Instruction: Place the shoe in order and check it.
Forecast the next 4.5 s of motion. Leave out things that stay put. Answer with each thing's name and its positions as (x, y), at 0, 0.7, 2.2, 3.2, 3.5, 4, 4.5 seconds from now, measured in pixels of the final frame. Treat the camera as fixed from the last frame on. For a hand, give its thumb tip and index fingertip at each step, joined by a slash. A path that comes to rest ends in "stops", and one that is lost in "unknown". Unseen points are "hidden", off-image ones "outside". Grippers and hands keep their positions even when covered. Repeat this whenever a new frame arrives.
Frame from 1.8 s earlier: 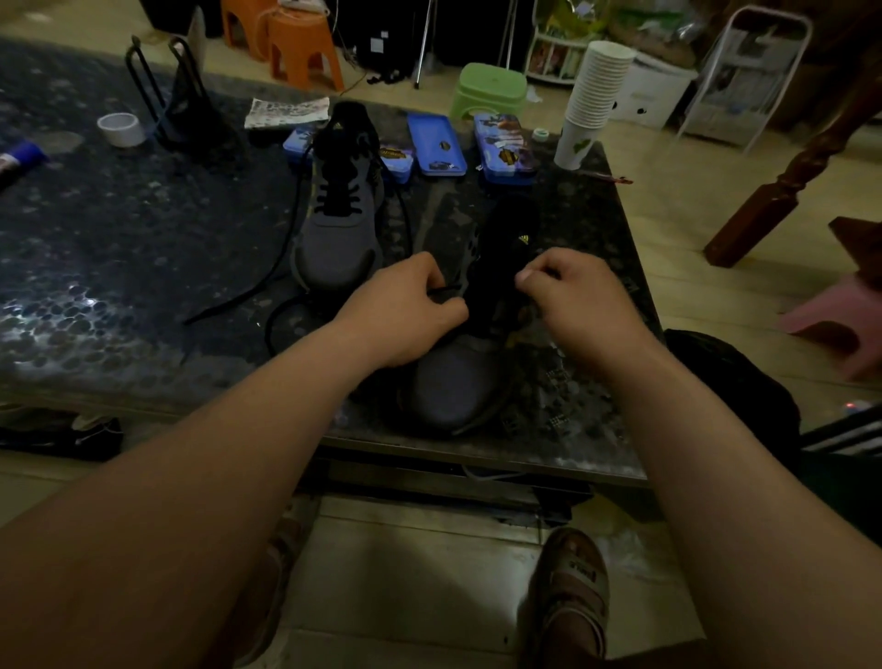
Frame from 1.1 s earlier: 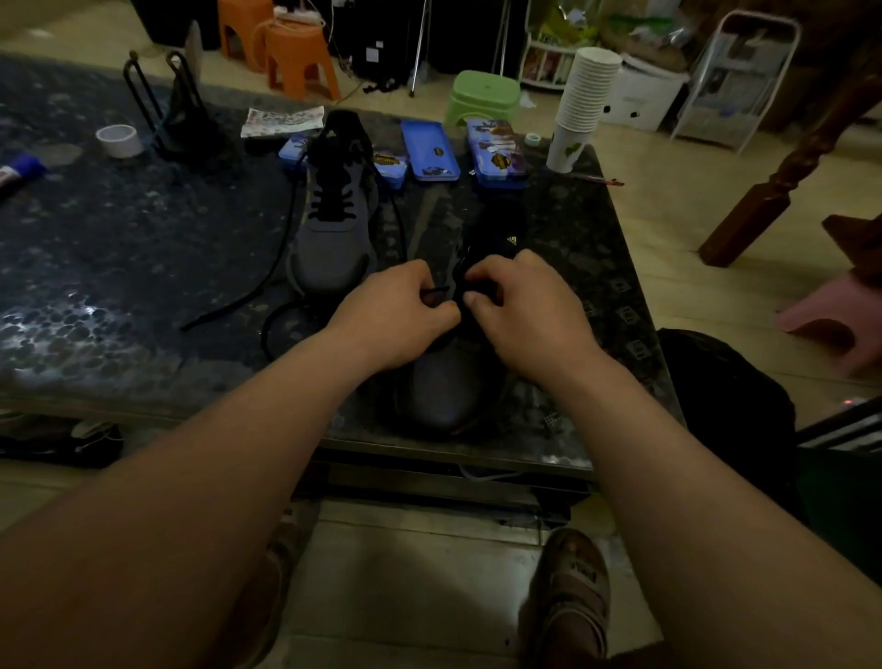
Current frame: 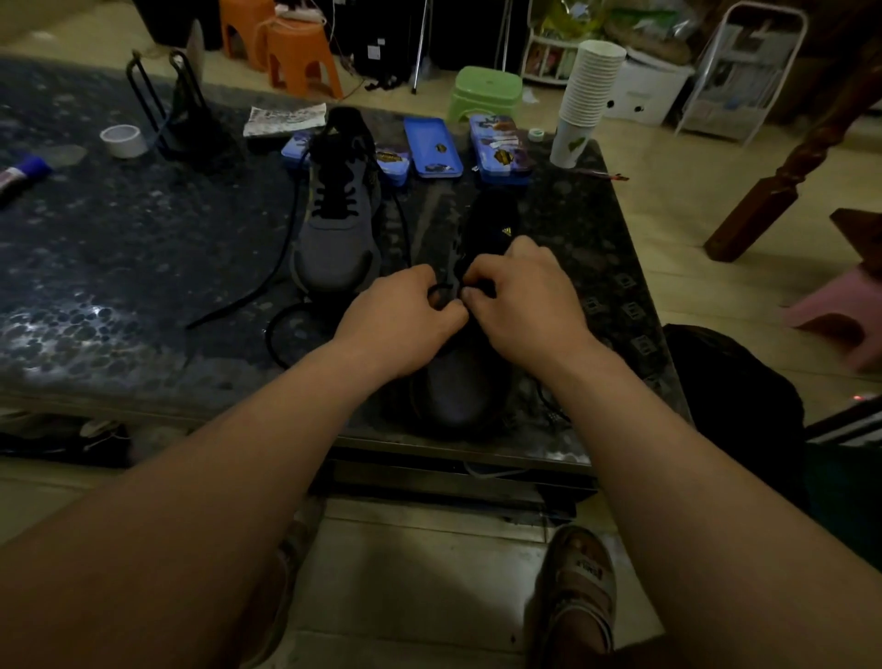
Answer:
gray and black sneaker: (467, 335) (477, 310) stops
black shoelace: (459, 292) (513, 256) (506, 281) (479, 293) (477, 277) (514, 286) (499, 298)
left hand: (463, 299)/(434, 310) (482, 327)/(435, 314) (450, 291)/(431, 317) (440, 218)/(431, 254) (465, 219)/(443, 246) (366, 155)/(354, 196) (466, 235)/(447, 273)
right hand: (464, 287)/(467, 279) (544, 236)/(539, 256) (577, 273)/(573, 268) (520, 287)/(502, 273) (511, 227)/(520, 229) (637, 203)/(632, 199) (532, 247)/(515, 269)

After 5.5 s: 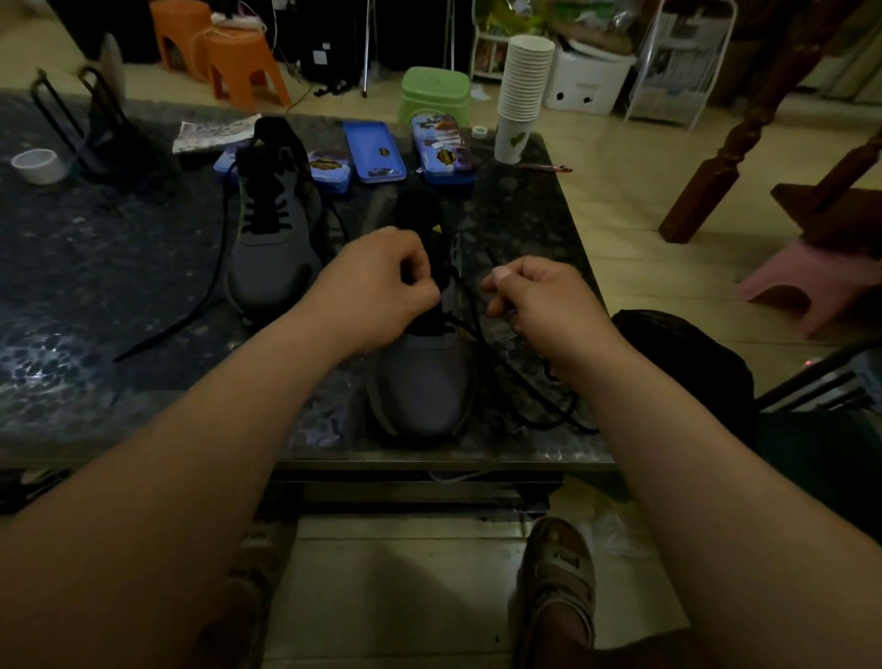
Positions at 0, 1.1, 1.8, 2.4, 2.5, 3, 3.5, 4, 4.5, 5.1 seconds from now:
gray and black sneaker: (426, 331) (426, 331) (425, 322) (426, 338) (425, 338) (423, 341) (430, 341) (426, 339) (412, 320) (408, 318)
black shoelace: (462, 314) (417, 297) (447, 297) (452, 308) (451, 308) (449, 302) (441, 300) (444, 298) (394, 341) (379, 295)
left hand: (427, 283)/(420, 280) (288, 203)/(254, 163) (423, 257)/(410, 262) (439, 300)/(437, 307) (440, 300)/(436, 306) (438, 301)/(436, 308) (432, 298)/(443, 296) (433, 289)/(433, 297) (340, 236)/(345, 233) (331, 265)/(310, 280)
right hand: (499, 267)/(483, 289) (474, 286)/(460, 311) (463, 289)/(464, 299) (464, 301)/(460, 310) (465, 303)/(460, 313) (457, 286)/(465, 303) (445, 286)/(453, 302) (433, 303)/(454, 296) (432, 293)/(457, 285) (427, 300)/(454, 286)

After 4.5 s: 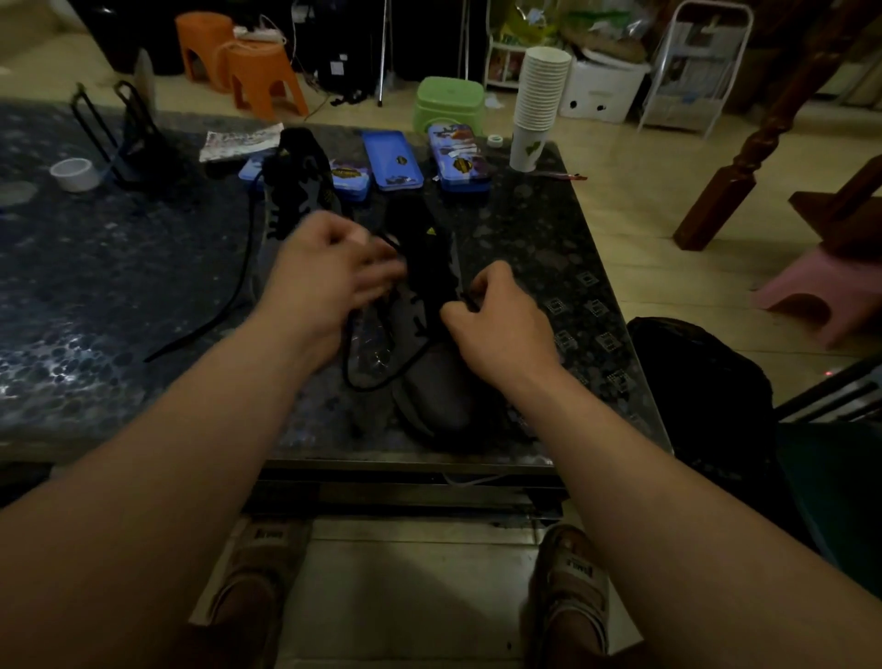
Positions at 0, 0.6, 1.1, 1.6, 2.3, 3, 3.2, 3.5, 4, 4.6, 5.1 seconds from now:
gray and black sneaker: (431, 324) (426, 323) (410, 332) (418, 331) (423, 325) (375, 315) (398, 346) (402, 347) (418, 352) (423, 393) (423, 393)
black shoelace: (413, 345) (400, 300) (388, 329) (386, 308) (414, 287) (370, 295) (390, 304) (372, 289) (370, 304) (355, 323) (474, 371)
left hand: (363, 243)/(369, 239) (354, 271)/(334, 285) (374, 275)/(366, 301) (347, 194)/(359, 244) (406, 266)/(398, 293) (354, 228)/(371, 259) (361, 228)/(375, 266) (258, 197)/(282, 229) (231, 208)/(259, 238) (378, 243)/(391, 281) (490, 308)/(482, 319)
right hand: (451, 299)/(475, 290) (447, 305)/(472, 291) (434, 300)/(423, 287) (416, 275)/(422, 290) (475, 279)/(421, 269) (422, 267)/(421, 270) (425, 283)/(428, 289) (445, 302)/(448, 311) (460, 302)/(463, 312) (387, 301)/(363, 250) (548, 253)/(537, 296)

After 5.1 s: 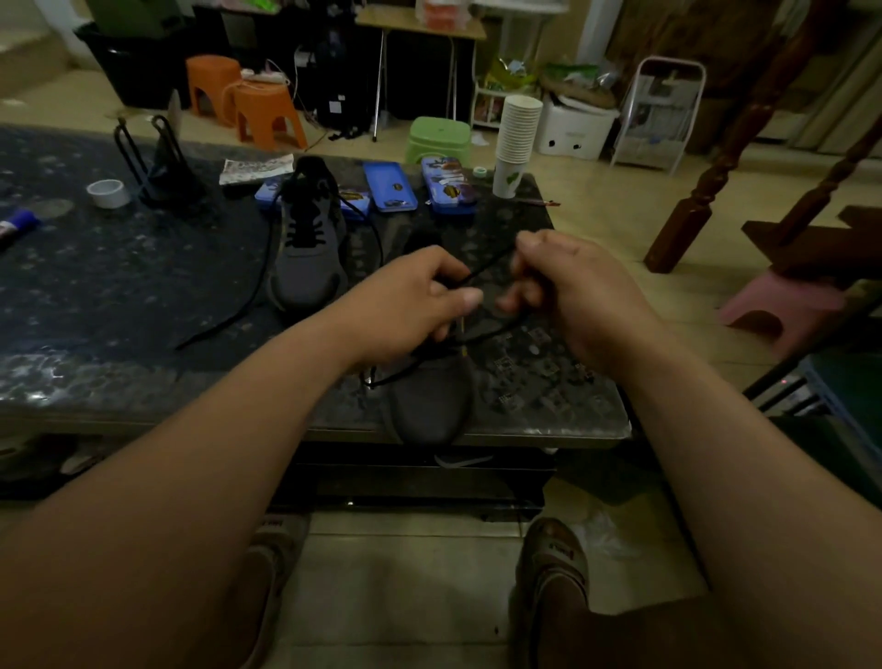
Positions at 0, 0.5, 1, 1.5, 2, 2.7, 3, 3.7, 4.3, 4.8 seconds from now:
gray and black sneaker: (430, 356) (430, 356) (430, 356) (430, 356) (430, 324) (420, 324) (418, 325) (419, 331) stops
black shoelace: (462, 338) (454, 333) (421, 355) (432, 327) (436, 315) (426, 315) stops
left hand: (474, 288)/(468, 299) (386, 262)/(354, 297) (429, 309)/(437, 325) (432, 260)/(426, 279) (450, 253)/(436, 256) (432, 259)/(440, 264) (430, 255)/(439, 262) (434, 255)/(440, 266) stops
right hand: (516, 245)/(509, 278) (529, 311)/(543, 333) (434, 297)/(425, 296) (463, 285)/(453, 296) (474, 257)/(463, 268) (456, 273)/(444, 276) (470, 288)/(461, 291) (452, 304)/(448, 312) (443, 303)/(445, 310) (446, 308)/(443, 310)

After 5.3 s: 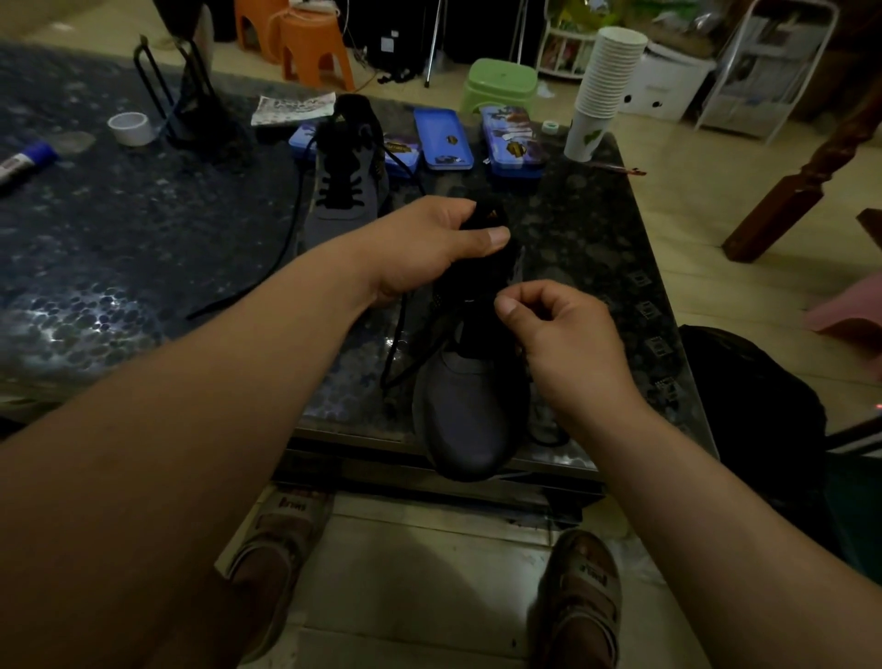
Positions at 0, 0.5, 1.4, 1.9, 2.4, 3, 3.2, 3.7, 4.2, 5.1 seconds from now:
black shoelace: (478, 308) (477, 307) (480, 315) (476, 315) (426, 292) (425, 295) (449, 314) (456, 317) (411, 344) (464, 347)
left hand: (500, 238)/(494, 255) (477, 322)/(446, 323) (448, 308)/(416, 321) (455, 299)/(425, 306) (381, 235)/(369, 260) (414, 270)/(386, 271) (456, 392)/(428, 394) (415, 257)/(412, 306) (401, 265)/(417, 263) (449, 334)/(437, 346)
right hand: (504, 295)/(498, 304) (493, 292)/(492, 315) (537, 287)/(534, 283) (531, 290)/(534, 275) (497, 338)/(518, 322) (508, 328)/(517, 326) (492, 350)/(471, 325) (539, 298)/(543, 318) (434, 374)/(419, 405) (526, 346)/(518, 346)

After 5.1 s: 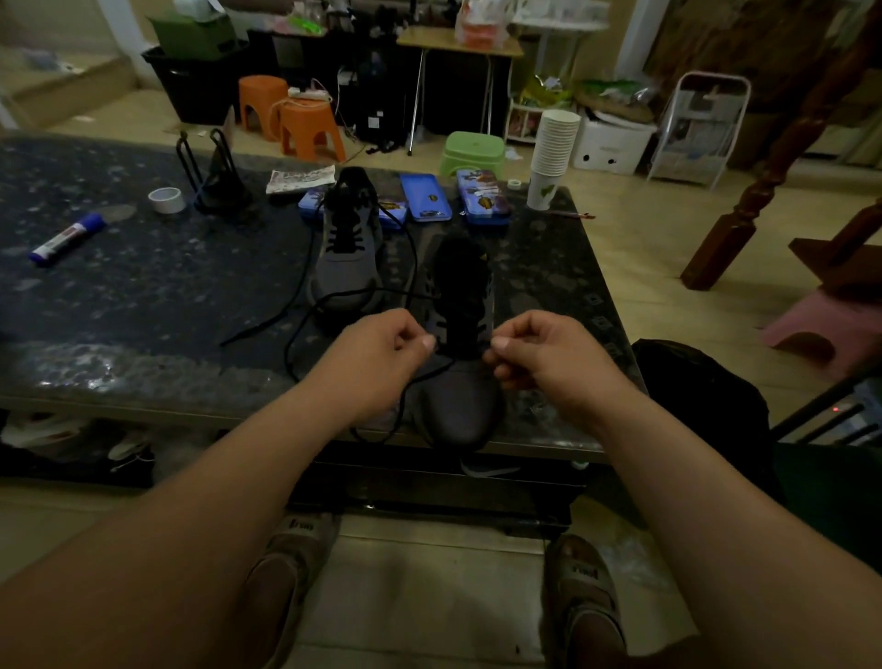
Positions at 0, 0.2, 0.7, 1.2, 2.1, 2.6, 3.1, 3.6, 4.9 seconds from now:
black shoelace: (448, 345) (464, 332) (454, 312) (458, 320) (467, 326) (470, 324) (468, 318) (470, 316) (470, 325)
left hand: (436, 333)/(428, 344) (467, 336)/(471, 322) (441, 318)/(441, 328) (451, 325)/(446, 331) (438, 298)/(445, 302) (453, 317)/(455, 330) (447, 304)/(448, 317) (450, 307)/(453, 316) (448, 316)/(446, 331)
right hand: (495, 342)/(490, 343) (467, 340)/(462, 342) (492, 258)/(490, 257) (453, 258)/(469, 268) (488, 261)/(477, 265) stops

